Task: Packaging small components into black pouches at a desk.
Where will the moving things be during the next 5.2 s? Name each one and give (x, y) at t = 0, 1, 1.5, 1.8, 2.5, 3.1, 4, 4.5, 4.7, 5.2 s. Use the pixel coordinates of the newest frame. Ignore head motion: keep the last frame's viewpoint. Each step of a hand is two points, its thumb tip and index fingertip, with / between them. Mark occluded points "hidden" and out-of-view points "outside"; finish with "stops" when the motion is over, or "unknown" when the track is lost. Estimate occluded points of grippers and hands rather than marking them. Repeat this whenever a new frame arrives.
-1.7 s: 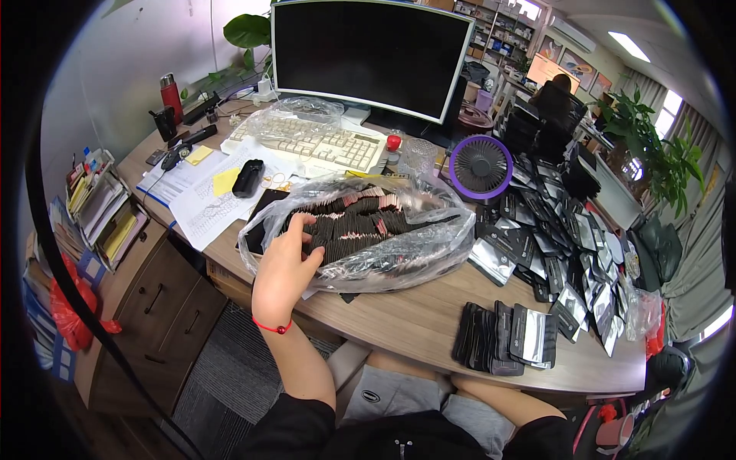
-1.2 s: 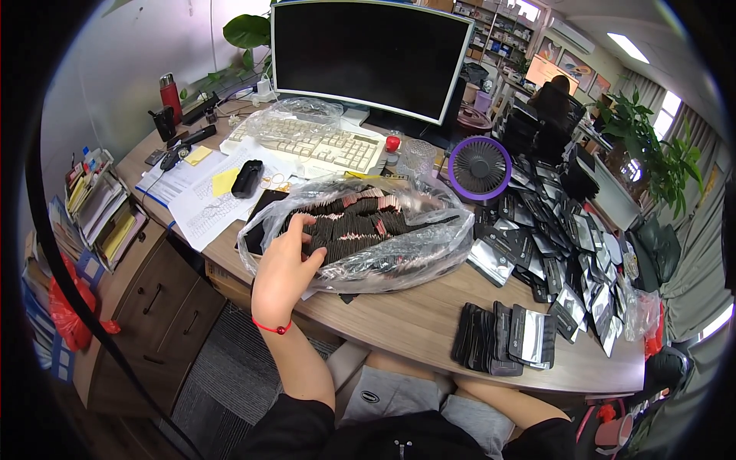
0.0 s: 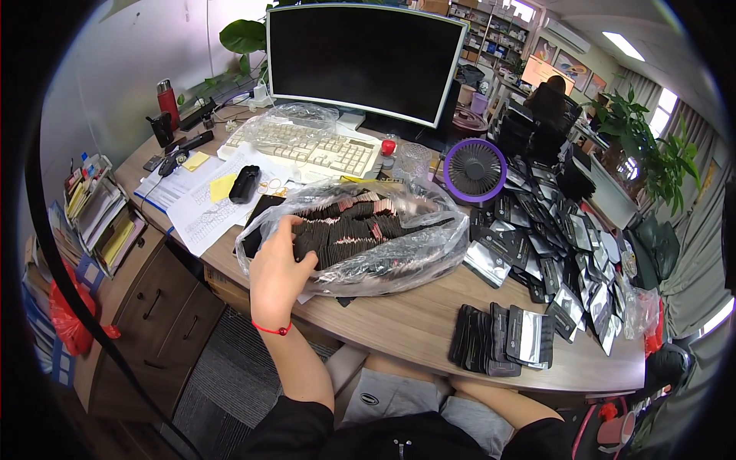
stack of small black components: (293, 240) (497, 321) (486, 307) (483, 300) (484, 300) (474, 316) (467, 311) (461, 301) hidden hidden
black and silver pouch: (530, 337) (530, 337) (530, 337) (530, 337) (511, 332) (485, 305) (472, 304) (467, 297) (470, 285) (460, 267)
left hand: (310, 256)/(297, 222) (491, 324)/(498, 272) (487, 305)/(494, 283) (487, 302)/(490, 275) (482, 291)/(489, 284) (493, 335)/(477, 321) (482, 331)/(473, 314) (478, 309)/(471, 297) (478, 302)/(471, 293) (477, 296)/(472, 292)

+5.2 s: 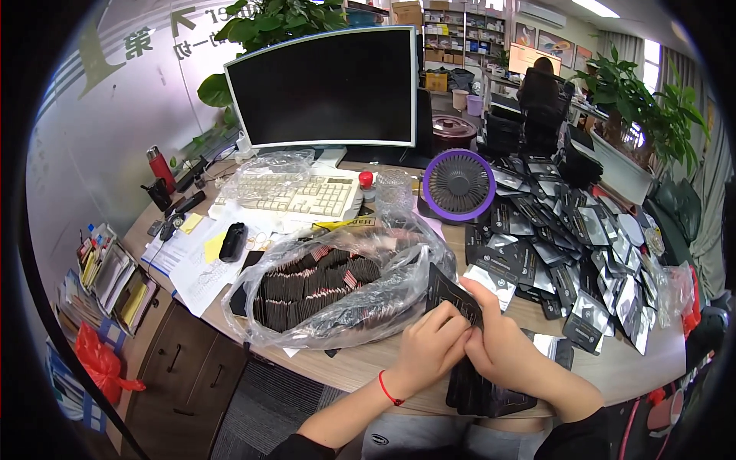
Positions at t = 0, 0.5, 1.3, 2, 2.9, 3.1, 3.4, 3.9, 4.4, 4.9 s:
stack of small black components: hidden hidden (412, 311) (416, 305) (423, 323) (424, 324) (424, 333) (430, 337) (433, 350) (444, 342)
black and silver pouch: (452, 299) (440, 288) (475, 322) (466, 316) (465, 318) (464, 318) (455, 322) (486, 318) (502, 345) (590, 179)
left hand: (466, 333)/(460, 330) (444, 322)/(439, 321) (428, 317)/(408, 295) (422, 297)/(420, 292) (449, 313)/(442, 311) (443, 318)/(438, 315) (444, 328)/(443, 328) (456, 330)/(453, 331) (465, 348)/(460, 345) (461, 318)/(463, 332)
right hand: (474, 337)/(467, 280) (450, 350)/(472, 330) (463, 359)/(481, 322) (460, 347)/(455, 306) (456, 353)/(447, 304) (456, 351)/(448, 301) (451, 360)/(436, 315) (468, 324)/(475, 270) (498, 321)/(491, 318) (599, 230)/(595, 226)

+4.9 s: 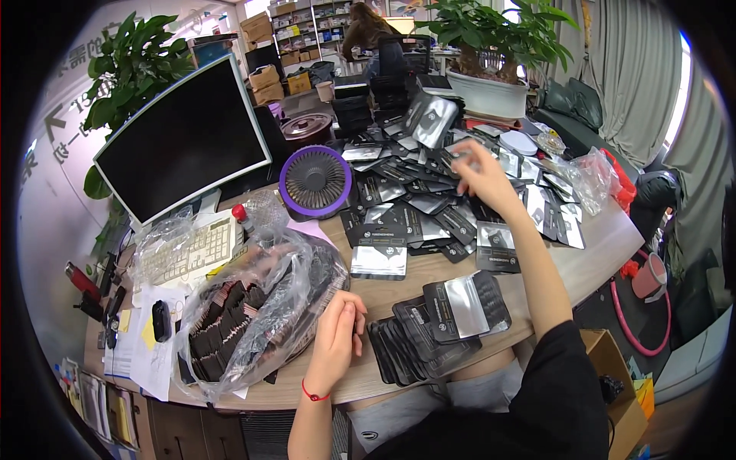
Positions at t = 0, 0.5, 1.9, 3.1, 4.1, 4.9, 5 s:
stack of small black components: (345, 332) (354, 321) (403, 365) hidden (386, 344) (367, 363) (354, 361)
black and silver pouch: (460, 307) (454, 308) (415, 335) (406, 328) (425, 354) (422, 367) (417, 368)
left hand: (348, 304)/(360, 315) (365, 308)/(373, 310) (434, 374)/(413, 365) (435, 358)/(419, 359) (404, 335)/(396, 335) (383, 347)/(373, 349) (370, 339)/(361, 340)
right hand: (460, 161)/(456, 159) (482, 341)/(469, 319) (426, 363)/(426, 302) (435, 366)/(420, 313) (437, 360)/(456, 346) (429, 379)/(431, 351) (424, 376)/(424, 345)

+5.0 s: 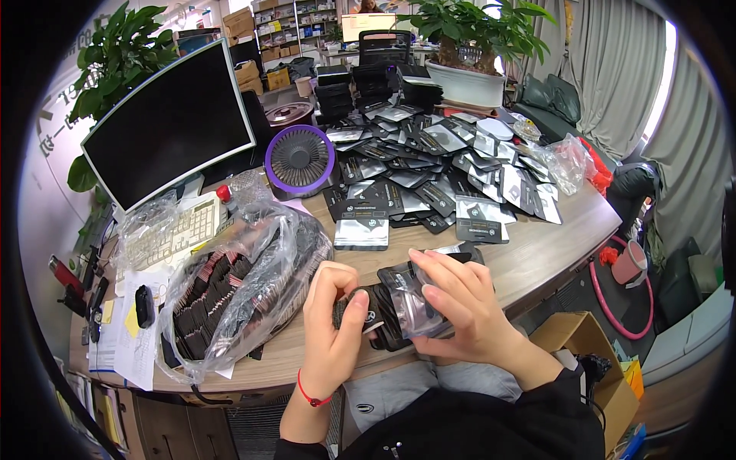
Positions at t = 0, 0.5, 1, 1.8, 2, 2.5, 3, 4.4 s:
stack of small black components: (348, 313) (355, 315) (376, 324) (380, 297) hidden hidden hidden hidden
black and silver pouch: (416, 302) (401, 299) (423, 295) (455, 200) (437, 120) hidden hidden hidden
black and silver pouch: (455, 270) (455, 270) (455, 270) (455, 270) (455, 270) (443, 281) (442, 302) (432, 305)
left hand: (365, 288)/(355, 290) (390, 301)/(373, 287) (412, 314)/(391, 310) (407, 291)/(390, 277) (437, 320)/(430, 292) (428, 320)/(427, 301) (424, 324)/(420, 295) (447, 359)/(439, 349)
right hand: (417, 334)/(419, 288) (399, 333)/(400, 278) (416, 311)/(431, 251) (488, 185)/(479, 183) (469, 174)/(475, 154) (464, 314)/(454, 291) (460, 299)/(448, 285) (447, 383)/(437, 300)

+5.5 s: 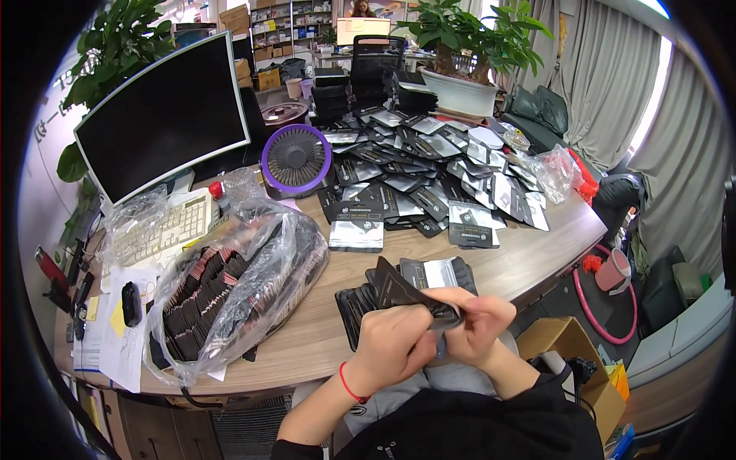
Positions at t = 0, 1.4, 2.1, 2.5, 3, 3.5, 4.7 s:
stack of small black components: hidden (351, 330) (335, 329) (357, 330) hidden hidden hidden
black and silver pouch: (412, 299) (416, 327) (395, 327) (387, 330) (416, 316) (434, 361) hidden
left hand: (434, 329)/(419, 332) (386, 334)/(352, 309) (354, 312)/(343, 315) (392, 315)/(368, 307) (410, 328)/(384, 324) (427, 340)/(398, 341) (325, 292)/(334, 304)
right hand: (441, 316)/(464, 301) (410, 354)/(452, 304) (396, 353)/(417, 305) (384, 358)/(401, 307) (402, 335)/(425, 272) (453, 313)/(449, 311) (454, 319)/(444, 303)

